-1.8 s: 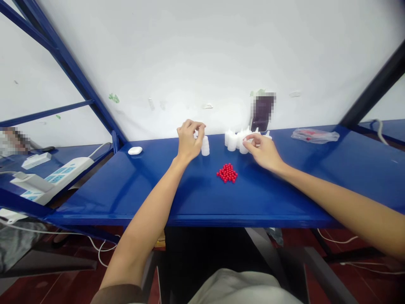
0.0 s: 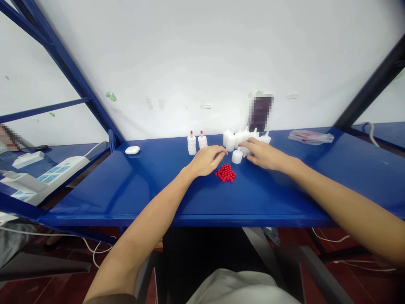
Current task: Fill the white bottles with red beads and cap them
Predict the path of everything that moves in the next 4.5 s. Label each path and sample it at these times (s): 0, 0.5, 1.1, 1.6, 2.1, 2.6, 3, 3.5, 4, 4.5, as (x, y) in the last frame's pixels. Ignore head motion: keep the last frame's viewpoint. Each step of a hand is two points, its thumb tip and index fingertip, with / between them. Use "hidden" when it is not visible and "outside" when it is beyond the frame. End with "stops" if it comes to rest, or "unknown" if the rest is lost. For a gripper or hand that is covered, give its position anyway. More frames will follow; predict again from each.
stack of white nozzle caps: (240, 153) (239, 157) (243, 141) (237, 143) (237, 144) (235, 154) (235, 155) (240, 156) (245, 156) (248, 155)
left hand: (224, 153)/(228, 156) (224, 155)/(229, 155) (240, 142)/(242, 137) (240, 148)/(235, 132) (239, 151)/(236, 141) (233, 154)/(231, 146) (220, 159)/(225, 160) (222, 166)/(233, 166) (226, 166)/(231, 166) (226, 159)/(229, 159)
right hand: (247, 155)/(237, 146) (245, 161)/(236, 152) (245, 138)/(242, 142) (241, 137)/(240, 142) (243, 134)/(238, 139) (237, 148)/(237, 156) (234, 150)/(233, 150) (237, 151)/(232, 147) (237, 151)/(236, 154) (239, 150)/(243, 158)

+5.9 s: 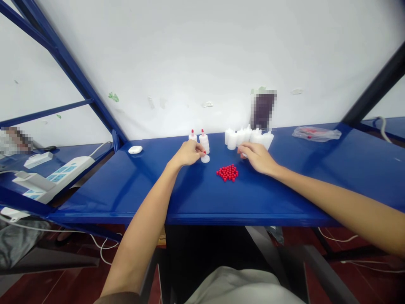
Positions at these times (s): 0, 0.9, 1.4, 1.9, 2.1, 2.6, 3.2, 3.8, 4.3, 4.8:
white nozzle cap: (206, 158) (201, 157) (197, 157) stops
white nozzle cap: hidden hidden hidden hidden hidden hidden hidden hidden (196, 133) (196, 149)
left hand: (203, 156)/(205, 155) (216, 144)/(215, 142) (240, 157)/(245, 153) (194, 142)/(195, 141) (196, 149)/(198, 148) (234, 149)/(232, 145) (239, 155)/(244, 151) (238, 153)/(239, 150) (192, 128)/(191, 131) (195, 145)/(196, 146)
right hand: (240, 147)/(240, 156) (236, 148)/(237, 161) (236, 154)/(235, 160) (240, 151)/(234, 151) (237, 152)/(236, 160) (239, 146)/(235, 156) (236, 153)/(235, 156) (236, 143)/(227, 139) (241, 155)/(234, 148) (240, 157)/(231, 152)

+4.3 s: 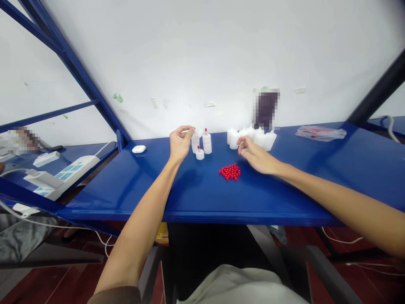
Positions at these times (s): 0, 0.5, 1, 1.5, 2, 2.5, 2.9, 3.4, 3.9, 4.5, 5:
white nozzle cap: (198, 133) (198, 148) stops
white nozzle cap: hidden hidden hidden hidden hidden hidden (195, 136) (196, 142) (199, 147) stops
left hand: (194, 127)/(193, 130) (197, 145)/(198, 145) (215, 145)/(213, 150) (234, 156)/(242, 151) (237, 158)/(239, 156) (237, 159)/(240, 159) (195, 131)/(192, 135) (199, 139)/(199, 139) (218, 171)/(218, 172) (232, 158)/(239, 154) (199, 131)/(198, 132)
right hand: (243, 154)/(236, 147) (242, 156)/(234, 151) (237, 165)/(233, 165) (235, 154)/(238, 158) (237, 154)/(233, 157) (235, 154)/(230, 157) (241, 154)/(235, 151) (240, 151)/(235, 150) (242, 155)/(236, 154) (234, 155)/(233, 162) (237, 154)/(235, 153)

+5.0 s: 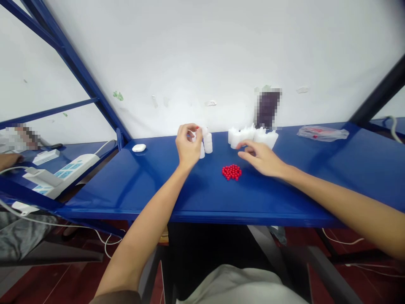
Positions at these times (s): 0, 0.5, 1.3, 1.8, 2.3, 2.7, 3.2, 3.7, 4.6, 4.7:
white nozzle cap: (203, 133) (198, 138) (198, 141) (199, 141) (199, 141) (199, 141) (199, 141) (199, 141) (199, 141) (190, 139)
stack of white nozzle caps: (260, 138) (259, 143) (251, 150) (255, 152) (256, 151) (251, 150) (247, 154) hidden hidden hidden
left hand: (200, 130)/(199, 131) (198, 132)/(197, 133) (199, 139)/(198, 137) (224, 168)/(228, 165) (226, 174)/(228, 169) (224, 170)/(225, 170) (229, 154)/(231, 153) (237, 159)/(242, 159) (212, 151)/(212, 151) (208, 151)/(210, 151)
right hand: (238, 153)/(237, 153) (257, 139)/(257, 143) (252, 143)/(253, 143) (244, 142)/(247, 147) (249, 145)/(251, 155) (243, 153)/(242, 149) (239, 155)/(237, 157) (234, 157)/(236, 164) (235, 148)/(242, 159) (235, 149)/(242, 159)

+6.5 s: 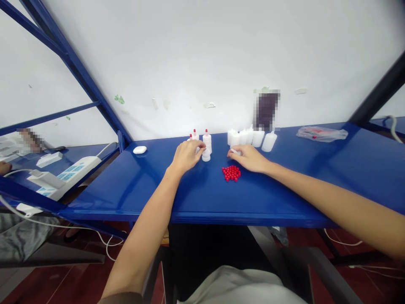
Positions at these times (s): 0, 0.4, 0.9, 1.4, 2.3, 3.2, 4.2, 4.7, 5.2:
stack of white nozzle caps: (235, 153) (238, 151) (236, 151) (236, 152) (235, 155) (232, 151) (235, 150) (241, 151) (248, 155)
left hand: (203, 149)/(205, 149) (213, 152)/(217, 149) (227, 153)/(228, 151) (229, 157)/(234, 156) (206, 147)/(205, 147) (226, 152)/(227, 150) (230, 155)/(232, 152) (202, 136)/(200, 138) (209, 143)/(207, 148)
right hand: (230, 155)/(229, 159) (236, 152)/(234, 157) (231, 154)/(227, 151) (228, 155)/(233, 163) (232, 159)/(228, 156) (226, 155)/(221, 152) (226, 151)/(227, 153) (236, 145)/(236, 154) (241, 164)/(241, 163)

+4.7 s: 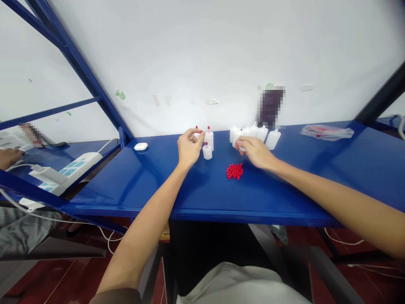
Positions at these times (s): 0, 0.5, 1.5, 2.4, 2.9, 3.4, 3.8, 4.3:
stack of white nozzle caps: (243, 149) (250, 153) hidden hidden hidden hidden hidden hidden
white nozzle cap: (207, 137) (206, 144) stops
stack of white nozzle caps: (273, 139) (273, 139) (273, 139) (273, 139) (273, 139) (273, 139) (259, 147) (245, 151)
left hand: (204, 133)/(202, 135) (210, 140)/(209, 145) (234, 153)/(238, 148) (234, 155)/(237, 152) (234, 154)/(238, 151) (205, 131)/(204, 132) (201, 130)/(198, 138) (229, 157)/(216, 164)
right hand: (239, 143)/(238, 151) (243, 162)/(243, 161) (233, 151)/(244, 161) (233, 150)/(228, 147) (231, 150)/(227, 146) (277, 118)/(287, 113) (254, 142)/(259, 142) (239, 150)/(236, 146)

